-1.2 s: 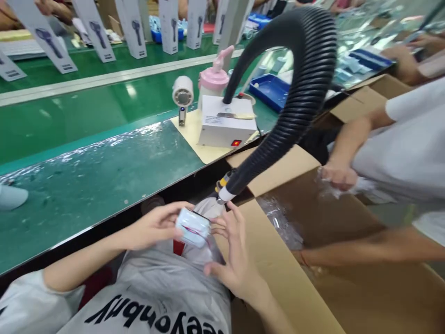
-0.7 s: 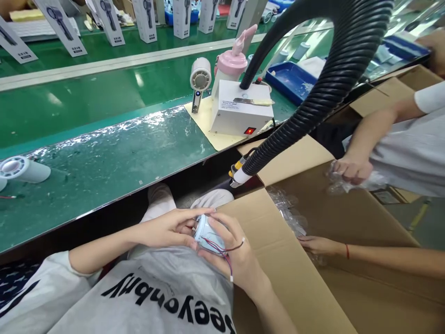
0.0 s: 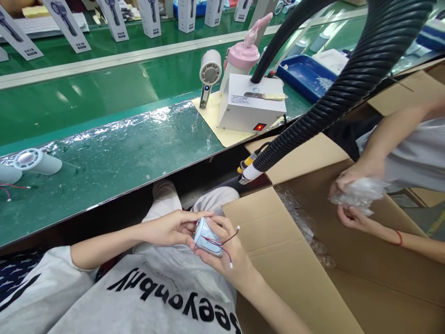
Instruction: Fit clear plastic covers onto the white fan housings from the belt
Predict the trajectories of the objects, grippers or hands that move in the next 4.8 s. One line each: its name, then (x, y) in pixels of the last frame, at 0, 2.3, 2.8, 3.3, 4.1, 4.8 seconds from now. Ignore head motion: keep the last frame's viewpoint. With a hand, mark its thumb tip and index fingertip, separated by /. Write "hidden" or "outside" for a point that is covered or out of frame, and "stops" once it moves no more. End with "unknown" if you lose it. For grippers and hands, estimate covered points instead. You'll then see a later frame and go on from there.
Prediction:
white fan housing with wires: (209, 237) (136, 91) stops
white fan housing with wires: hidden (41, 145) (44, 150) (153, 180) (189, 217) (201, 213)
clear plastic cover: (216, 240) (143, 95) stops
clear plastic cover: hidden hidden hidden hidden (211, 203) (220, 210)
left hand: (201, 255)/(219, 213) (90, 116)/(82, 110) (54, 142)/(42, 147) (144, 156)/(158, 176) (204, 206)/(199, 211) (201, 230)/(215, 202)

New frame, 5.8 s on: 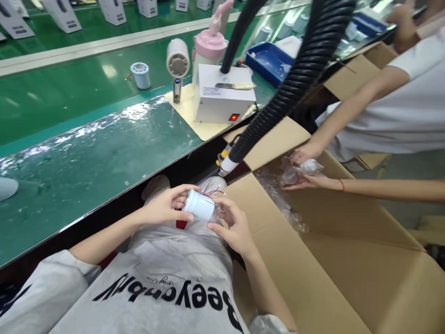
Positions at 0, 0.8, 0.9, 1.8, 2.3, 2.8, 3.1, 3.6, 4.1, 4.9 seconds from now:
white fan housing with wires: (200, 205) (207, 210) (199, 209) (182, 207) (183, 212) (185, 211) (186, 214) (185, 220) (186, 222) (185, 218)
clear plastic cover: hidden hidden hidden (286, 210) (202, 212) (205, 210) (203, 214) (202, 219) (199, 223) (199, 219)
left hand: (195, 221)/(200, 192) (208, 199)/(208, 202) (202, 195)/(203, 199) (188, 191)/(187, 201) (193, 217)/(191, 205) (188, 227)/(194, 197) (186, 235)/(196, 197) (182, 242)/(196, 203) (182, 245)/(196, 205) (182, 238)/(191, 204)
right hand: (206, 226)/(211, 203) outside (376, 265)/(361, 257) (290, 204)/(276, 204) (197, 218)/(195, 214) (193, 217)/(195, 212) (193, 232)/(194, 210) (195, 228)/(195, 207) (200, 211)/(197, 212) (205, 207)/(186, 207)

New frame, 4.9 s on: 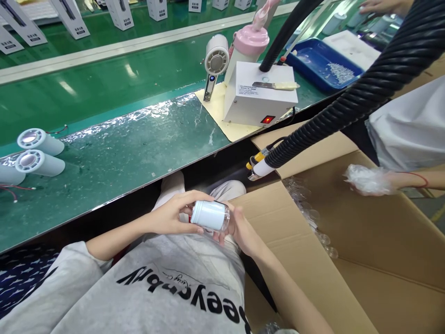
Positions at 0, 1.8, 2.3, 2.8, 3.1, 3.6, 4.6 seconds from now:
white fan housing with wires: (209, 215) hidden (125, 79) stops
white fan housing with wires: (41, 142) hidden outside (106, 189) (176, 203) (194, 198) (199, 208)
clear plastic cover: (222, 218) hidden (127, 84) stops
clear plastic cover: hidden hidden hidden (224, 217) (203, 188) (211, 198) (218, 208)
right hand: (233, 208)/(208, 205) (278, 177)/(281, 174) unknown

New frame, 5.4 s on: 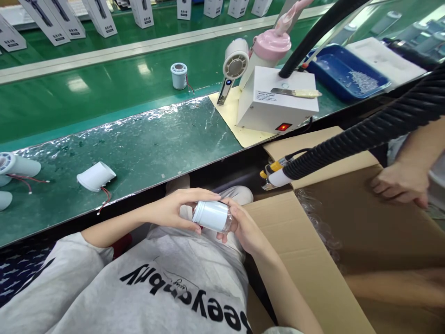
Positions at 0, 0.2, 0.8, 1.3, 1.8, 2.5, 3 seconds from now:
left hand: (201, 237)/(223, 199) (201, 237)/(223, 198) (202, 237)/(224, 198) (199, 240)/(222, 199) (201, 246)/(224, 199) (205, 231)/(216, 197) (199, 241)/(220, 198)
right hand: (228, 203)/(217, 210) (228, 203)/(218, 212) (231, 207)/(219, 213) (236, 218)/(225, 213) (235, 208)/(220, 215) (219, 241)/(228, 194) (216, 238)/(216, 212)

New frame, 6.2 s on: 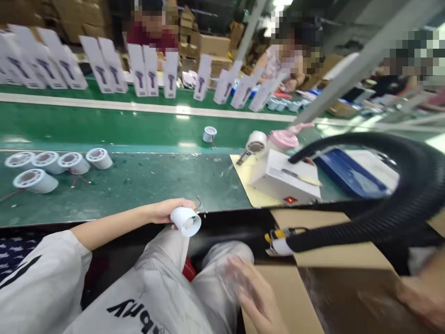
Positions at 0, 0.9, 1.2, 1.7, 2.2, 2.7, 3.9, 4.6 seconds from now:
white fan housing with wires: (186, 221) (211, 243) (214, 250) (218, 254) (218, 261) (217, 263) (217, 258) (219, 265)
clear plastic cover: (236, 276) (228, 258) (231, 258) (234, 268) (234, 271) (228, 273) (226, 268) (226, 274)
left hand: (196, 203)/(194, 218) (214, 266)/(217, 236) (210, 272)/(224, 243) (211, 275)/(225, 241) (207, 283)/(231, 250) (205, 283)/(230, 252) (212, 272)/(225, 242) (203, 284)/(231, 242)
right hand: (234, 284)/(228, 257) (217, 256)/(219, 263) (229, 249)/(228, 261) (220, 277)/(225, 254) (226, 277)/(227, 254) (235, 262)/(226, 256) (218, 277)/(227, 260) (216, 287)/(222, 258)

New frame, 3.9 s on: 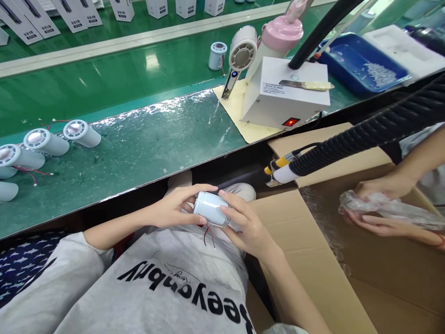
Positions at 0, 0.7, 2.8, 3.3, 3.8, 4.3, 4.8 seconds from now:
white fan housing with wires: (211, 209) (215, 215) (157, 108) (138, 79) stops
white fan housing with wires: hidden hidden (74, 141) (74, 141) (143, 163) (196, 191) (201, 197)
clear plastic cover: (224, 213) (225, 218) (165, 110) (140, 85) stops
clear plastic cover: hidden hidden hidden hidden (235, 215) (221, 197) (227, 201)
left hand: (209, 223)/(219, 190) (203, 235)/(224, 189) (164, 121)/(156, 101) (114, 92)/(100, 92) (153, 146)/(159, 158) (207, 200)/(209, 183) (204, 214)/(213, 183)
right hand: (218, 223)/(221, 209) (217, 233)/(217, 207) unknown

